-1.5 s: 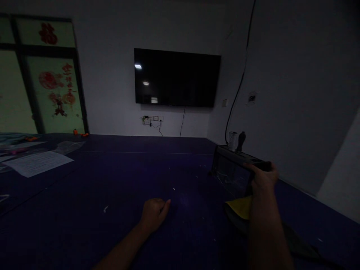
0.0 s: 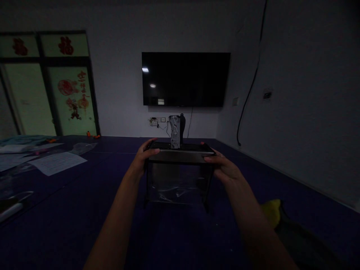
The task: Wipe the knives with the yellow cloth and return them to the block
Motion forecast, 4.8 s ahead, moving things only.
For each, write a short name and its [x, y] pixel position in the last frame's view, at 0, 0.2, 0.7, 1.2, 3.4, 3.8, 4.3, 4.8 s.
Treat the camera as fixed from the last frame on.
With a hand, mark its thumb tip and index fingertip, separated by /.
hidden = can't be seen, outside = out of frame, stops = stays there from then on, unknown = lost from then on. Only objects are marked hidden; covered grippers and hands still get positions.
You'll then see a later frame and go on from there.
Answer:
black knife block with clear sides: [177, 174] [175, 175] [153, 164] [133, 165] [135, 166] stops
cleaver with patterned gray handle: [175, 138] [174, 138] [151, 134] [131, 139] [133, 136] [133, 136] [133, 136] [138, 137]
black-handled knife: [183, 126] [181, 128] [156, 126] [130, 128] hidden hidden hidden hidden
yellow cloth with gray backing: [273, 218] [273, 218] [273, 218] [273, 218] [263, 190] [191, 182] [174, 221] [178, 224]
left hand: [158, 149]/[158, 139] [156, 149]/[156, 140] [141, 146]/[132, 140] [125, 151]/[112, 148] [121, 141]/[106, 138] [137, 136]/[138, 142] [124, 139]/[122, 144] [137, 140]/[131, 147]
right hand: [204, 159]/[202, 145] [202, 160]/[199, 147] [203, 153]/[207, 143] [206, 150]/[207, 146] [248, 168]/[246, 156] [201, 157]/[197, 145] [184, 191]/[178, 194] [181, 202]/[177, 207]

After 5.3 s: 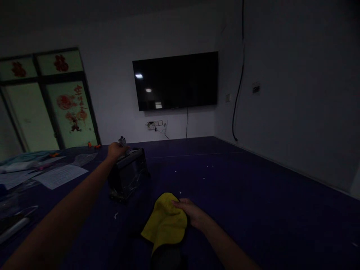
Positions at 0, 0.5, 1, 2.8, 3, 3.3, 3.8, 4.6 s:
cleaver with patterned gray handle: [123, 145] [123, 145] [114, 123] [173, 208] [176, 212] [177, 213] [178, 213] [159, 193]
yellow cloth with gray backing: [165, 223] [166, 223] [166, 223] hidden [203, 226] [203, 226] [204, 227] [179, 218]
left hand: [128, 147]/[123, 153] [127, 136]/[122, 142] [113, 103]/[108, 109] [156, 195]/[170, 227] [163, 203]/[176, 232] [171, 222]/[175, 242] [171, 226]/[170, 236] [165, 206]/[160, 220]

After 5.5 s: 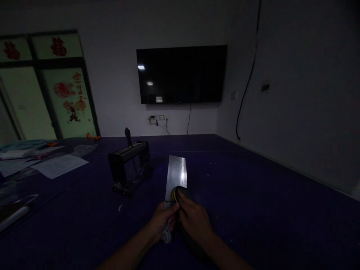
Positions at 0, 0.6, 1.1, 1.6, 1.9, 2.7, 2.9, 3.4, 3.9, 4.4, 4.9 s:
cleaver with patterned gray handle: [175, 184] [176, 184] [175, 182] [173, 181] [173, 180] [176, 181] [177, 183] [175, 182] [168, 184] [176, 180] [179, 179]
yellow cloth with gray backing: [180, 197] [181, 195] [185, 195] [181, 191] [182, 193] [176, 192] [173, 193] [173, 193] [178, 193] [177, 191] [172, 190]
left hand: [178, 202]/[171, 219] [177, 201]/[171, 219] [176, 197]/[172, 217] [175, 197]/[171, 216] [172, 196]/[173, 213] [167, 196]/[174, 218] [168, 196]/[173, 221] [167, 195]/[172, 217] [161, 191]/[168, 208] [168, 197]/[176, 214] [171, 198]/[176, 219]
right hand: [184, 210]/[173, 194] [181, 207]/[173, 194] [179, 206]/[172, 195] [185, 205]/[177, 187] [182, 212]/[174, 198] [178, 210]/[164, 199] [175, 209]/[163, 200] [174, 208]/[165, 199] [184, 203]/[173, 196] [186, 203]/[174, 195] [176, 204]/[167, 194]

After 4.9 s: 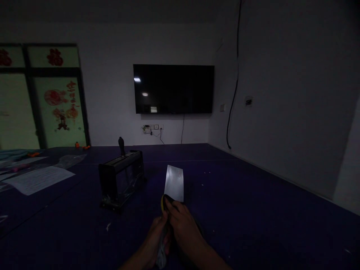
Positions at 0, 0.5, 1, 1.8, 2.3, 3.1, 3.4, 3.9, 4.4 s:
cleaver with patterned gray handle: [174, 191] [168, 196] [174, 190] [177, 187] [172, 195] [176, 196] [182, 186] [177, 199] [176, 201]
yellow cloth with gray backing: [166, 202] [177, 205] [175, 200] [170, 198] [178, 200] [179, 194] [175, 194] [181, 193] [186, 195]
left hand: [166, 211]/[171, 236] [160, 207]/[168, 227] [165, 208]/[172, 230] [168, 208]/[174, 231] [164, 207]/[171, 230] [167, 210]/[173, 236] [168, 210]/[175, 235] [169, 209]/[175, 235] [167, 208]/[171, 232]
right hand: [170, 219]/[161, 207] [187, 218]/[173, 200] [183, 213]/[172, 196] [176, 211]/[166, 197] [185, 211]/[175, 196] [187, 207]/[175, 193] [182, 206]/[170, 192] [191, 205]/[178, 192] [194, 204]/[183, 191]

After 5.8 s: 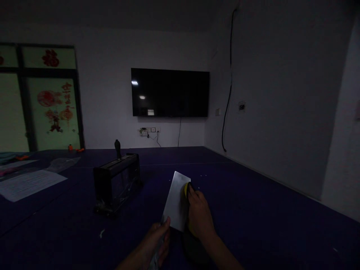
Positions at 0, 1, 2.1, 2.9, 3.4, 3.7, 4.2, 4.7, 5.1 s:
cleaver with patterned gray handle: [175, 206] [180, 218] [173, 207] [160, 202] [169, 200] [177, 208] [180, 215] [170, 197] [171, 198]
yellow cloth with gray backing: [187, 192] [189, 184] [187, 193] [169, 210] [173, 202] [188, 190] [193, 187] [168, 208] [165, 213]
left hand: [168, 217]/[169, 240] [175, 223]/[172, 247] [162, 212]/[167, 238] [149, 205]/[158, 227] [160, 209]/[166, 236] [164, 214]/[168, 241] [168, 219]/[169, 247] [155, 209]/[161, 233] [154, 207]/[161, 234]
right hand: [193, 204]/[184, 189] [195, 197]/[184, 184] [194, 204]/[183, 192] [176, 220]/[164, 218] [184, 213]/[170, 202] [195, 203]/[184, 191] [198, 200]/[188, 188] [176, 217]/[164, 210] [170, 227]/[158, 219]

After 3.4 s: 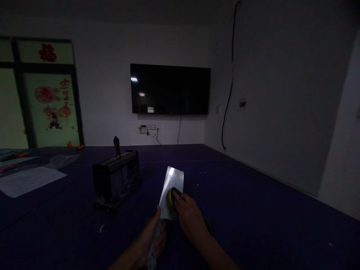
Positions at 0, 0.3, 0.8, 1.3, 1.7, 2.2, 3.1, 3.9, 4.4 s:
cleaver with patterned gray handle: [168, 197] [176, 205] [179, 211] [169, 194] [170, 194] [177, 191] [173, 207] [178, 217] [179, 216]
yellow cloth with gray backing: [172, 198] [187, 187] [192, 183] [167, 204] [164, 209] [169, 200] [178, 192] [190, 184] [192, 184]
left hand: [159, 206]/[164, 231] [163, 210]/[167, 236] [167, 215]/[167, 243] [154, 205]/[160, 229] [153, 204]/[160, 229] [158, 205]/[165, 235] [160, 207]/[166, 236] [165, 213]/[167, 244] [166, 214]/[168, 246]
right hand: [183, 209]/[169, 199] [194, 200]/[183, 188] [198, 196]/[187, 185] [175, 214]/[163, 206] [168, 223]/[157, 215] [177, 211]/[164, 199] [188, 204]/[174, 193] [197, 197]/[185, 186] [198, 198]/[188, 184]

